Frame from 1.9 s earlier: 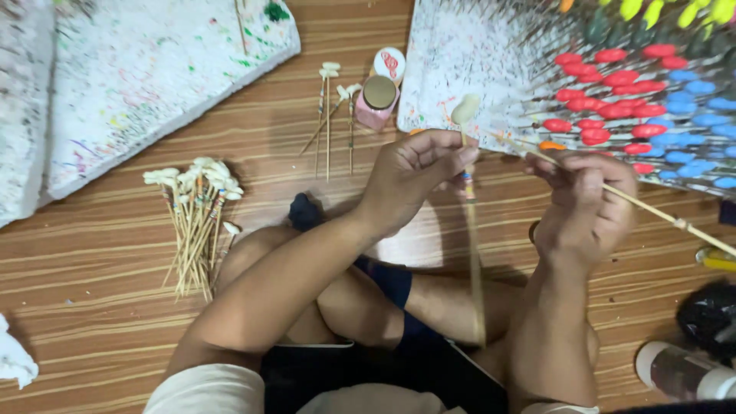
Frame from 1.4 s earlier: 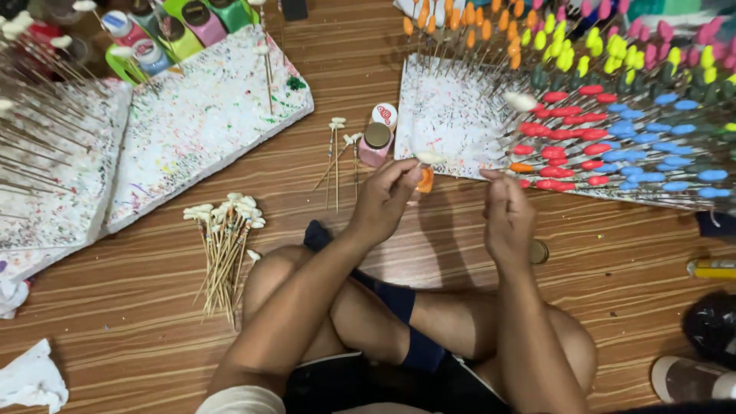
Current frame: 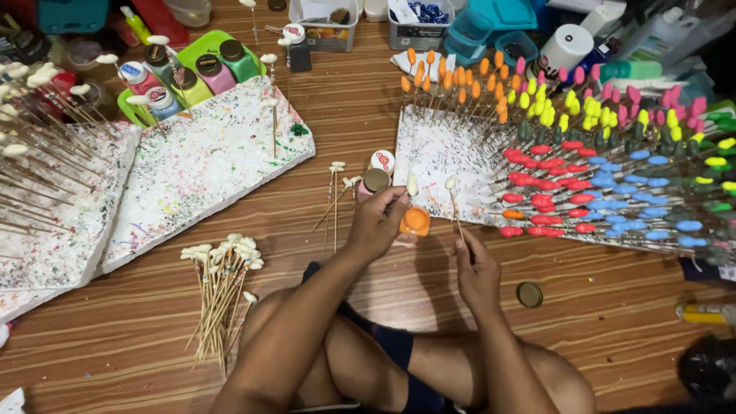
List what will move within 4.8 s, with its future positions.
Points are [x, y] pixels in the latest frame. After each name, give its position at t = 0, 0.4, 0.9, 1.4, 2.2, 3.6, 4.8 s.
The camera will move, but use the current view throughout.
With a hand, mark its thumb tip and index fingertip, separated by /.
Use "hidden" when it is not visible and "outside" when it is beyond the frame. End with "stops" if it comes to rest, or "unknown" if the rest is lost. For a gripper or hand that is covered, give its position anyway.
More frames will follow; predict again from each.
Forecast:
wooden skewer with white bulb tip: [408, 200] [416, 198] [420, 209] [405, 198] [364, 215] [384, 263] [387, 263]
wooden skewer with bulb tip, white or orange: [458, 222] [458, 220] [464, 231] [441, 233] [495, 240] [454, 241] [461, 260]
left hand: [405, 201]/[414, 197] [413, 196]/[421, 188] [417, 205]/[426, 200] [430, 209]/[422, 186] [370, 234]/[372, 233] [414, 290]/[409, 291] [424, 235]/[427, 237]
right hand: [459, 245]/[455, 228] [465, 237]/[461, 225] [465, 237]/[458, 226] [452, 248]/[444, 236] [486, 235]/[475, 225] [438, 238]/[431, 234] [454, 255]/[444, 247]

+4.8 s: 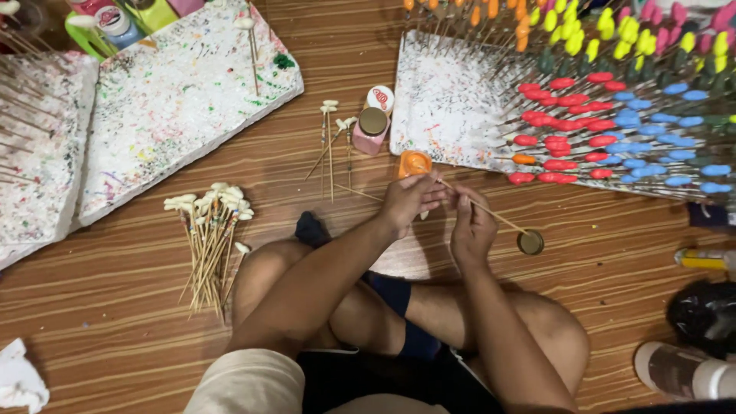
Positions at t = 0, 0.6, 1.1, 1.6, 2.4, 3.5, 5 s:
wooden skewer with bulb tip, white or orange: [474, 202] [444, 193] [442, 191] [443, 191] [451, 190] [447, 193] [444, 190]
left hand: [434, 174]/[436, 176] [434, 187]/[440, 185] [411, 186]/[398, 169] [413, 185]/[410, 155] stops
right hand: [467, 197]/[457, 188] [440, 200]/[438, 174] [441, 194]/[435, 180] [442, 198]/[436, 178] [449, 193]/[444, 178] [448, 193]/[442, 176] [444, 195]/[438, 179]

